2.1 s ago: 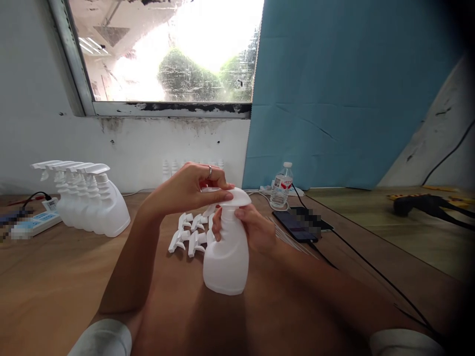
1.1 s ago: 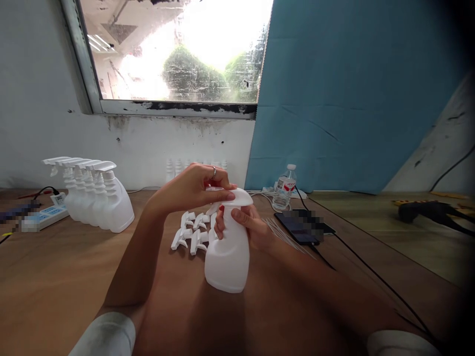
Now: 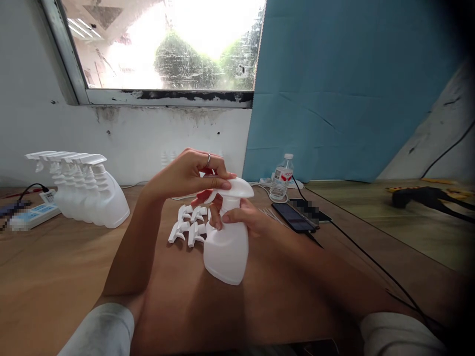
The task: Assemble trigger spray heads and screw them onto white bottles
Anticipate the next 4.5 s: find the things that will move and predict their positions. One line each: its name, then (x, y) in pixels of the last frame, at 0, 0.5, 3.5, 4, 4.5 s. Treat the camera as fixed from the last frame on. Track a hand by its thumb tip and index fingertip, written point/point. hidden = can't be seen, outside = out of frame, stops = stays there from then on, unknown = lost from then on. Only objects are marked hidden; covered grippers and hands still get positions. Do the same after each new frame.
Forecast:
white plastic bottle: (227, 246) (227, 248) (127, 202) stops
white trigger spray head: (235, 188) (236, 188) hidden (110, 161) (110, 161)
left hand: (231, 187)/(221, 188) (234, 186)/(223, 188) (141, 148)/(135, 149) (206, 192)/(203, 193) (236, 247)/(240, 237)

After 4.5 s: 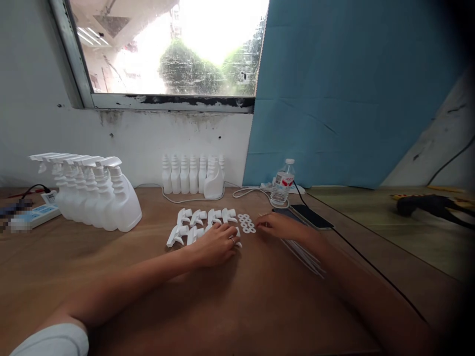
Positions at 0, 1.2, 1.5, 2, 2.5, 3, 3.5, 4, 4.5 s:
white trigger spray head: (234, 236) (240, 266) (235, 266) (229, 266) stops
small white gasket ring: (247, 230) (245, 237) (234, 257) (232, 256) (231, 258) stops
left hand: (236, 253)/(239, 243) (234, 269)/(238, 259) (228, 268)/(235, 256) (221, 270)/(230, 256) (221, 268)/(228, 261) (219, 267)/(231, 268) (218, 267)/(230, 268) (217, 267)/(228, 268) (217, 265)/(225, 269)

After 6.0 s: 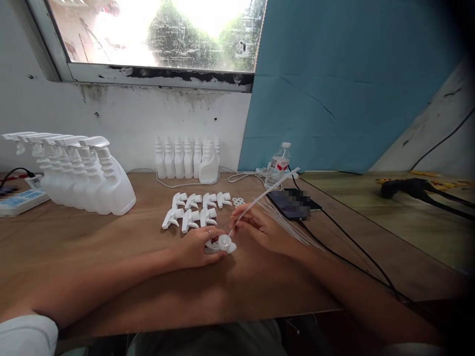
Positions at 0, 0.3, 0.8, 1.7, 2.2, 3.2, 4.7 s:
white trigger spray head: (223, 245) (223, 244) (224, 246) (222, 244) (221, 242) (233, 225) hidden
thin translucent dip tube: (261, 196) (258, 200) (262, 214) (223, 198) (218, 196) (216, 179) hidden
left hand: (224, 254)/(227, 239) (225, 255)/(229, 239) (225, 254)/(228, 239) (226, 246)/(224, 242) (225, 243)/(224, 238) (217, 191)/(220, 196) (207, 167)/(209, 158)
right hand: (240, 223)/(236, 216) (234, 227)/(229, 228) (228, 233)/(229, 240) (237, 225)/(233, 219) (233, 227)/(227, 217) (242, 223)/(229, 218) unknown

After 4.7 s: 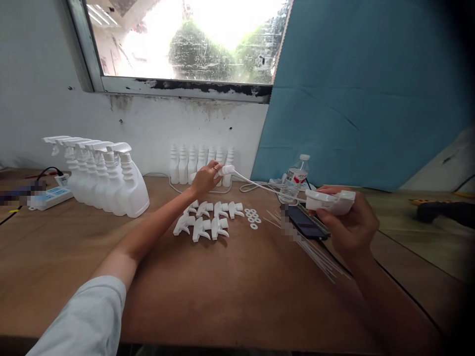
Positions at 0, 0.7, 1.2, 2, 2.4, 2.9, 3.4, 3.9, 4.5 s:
white plastic bottle: (216, 176) (239, 219) (252, 241) (251, 249) (252, 249) (255, 248) (254, 250) stops
white trigger spray head: hidden (293, 161) (261, 185) (266, 186) (268, 183) (271, 185) (276, 186) (275, 191) (275, 191)
left hand: (221, 176)/(224, 168) (259, 211)/(261, 191) (266, 236)/(254, 221) (265, 239)/(246, 223) (253, 203)/(267, 169) (270, 180)/(278, 179) (271, 182)/(265, 188) (271, 184)/(263, 192) (273, 185)/(262, 193)

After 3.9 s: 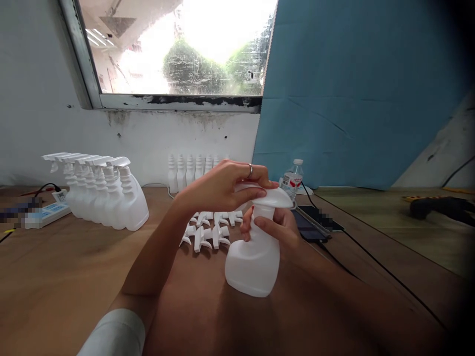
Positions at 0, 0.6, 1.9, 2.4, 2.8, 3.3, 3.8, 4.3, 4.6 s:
white plastic bottle: (254, 259) (254, 259) (255, 259) (256, 259) (258, 261) (189, 211) (147, 209) stops
white trigger spray head: (271, 199) (271, 198) (274, 200) (273, 199) (276, 198) (167, 151) (142, 164) (141, 164) (138, 165)
left hand: (267, 193)/(260, 200) (269, 194)/(259, 201) (269, 195)/(260, 203) (268, 195)/(265, 199) (270, 203)/(281, 197) (163, 151)/(166, 140) (141, 167)/(140, 161) (143, 167)/(137, 163) (141, 166)/(136, 163)
right hand: (260, 220)/(249, 222) (264, 217)/(251, 223) (271, 213)/(255, 219) (267, 222)/(247, 224) (260, 221)/(247, 222) (272, 208)/(262, 206) (270, 212)/(266, 217) stops

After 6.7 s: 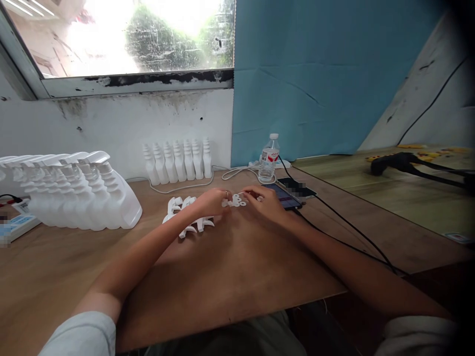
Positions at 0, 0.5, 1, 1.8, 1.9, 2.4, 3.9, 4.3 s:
white trigger spray head: (226, 203) (215, 242) (212, 245) (213, 246) (213, 246) (213, 246) (216, 243) (216, 244)
small white gasket ring: (229, 221) (222, 224) (213, 236) (215, 238) (215, 239) hidden (215, 237) (215, 238)
left hand: (226, 209)/(231, 206) (213, 253)/(208, 251) (215, 256)/(210, 241) (212, 254)/(218, 244) (213, 254)/(218, 244) (213, 253)/(216, 246) (212, 254)/(218, 228) (213, 256)/(220, 234)
right hand: (244, 194)/(241, 194) (232, 223)/(223, 224) (226, 240)/(216, 241) (225, 246)/(220, 247) (225, 246)/(220, 246) (222, 247)/(212, 238) (233, 191)/(229, 194) (232, 193)/(229, 196)

